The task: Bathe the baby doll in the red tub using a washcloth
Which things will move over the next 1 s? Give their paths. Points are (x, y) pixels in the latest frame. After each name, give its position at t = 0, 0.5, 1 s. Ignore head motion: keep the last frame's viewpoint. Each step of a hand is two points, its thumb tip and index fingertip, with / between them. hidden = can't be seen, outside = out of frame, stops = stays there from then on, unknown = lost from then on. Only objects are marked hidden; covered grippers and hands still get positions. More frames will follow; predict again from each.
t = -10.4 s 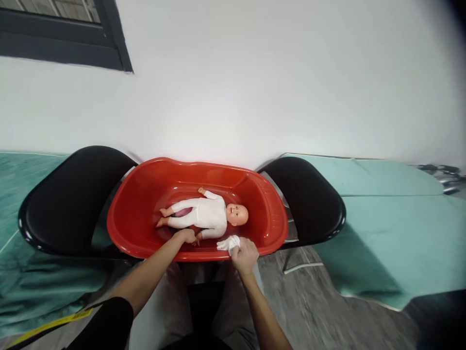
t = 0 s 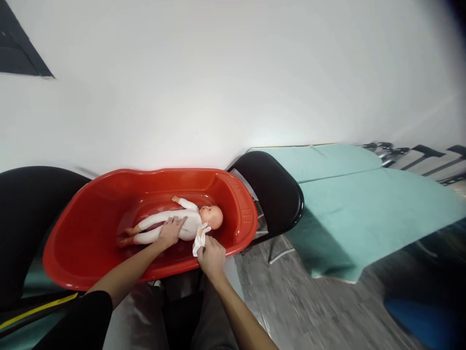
right hand: (204, 246)/(202, 245) (204, 244)/(203, 238) (199, 241)/(195, 237)

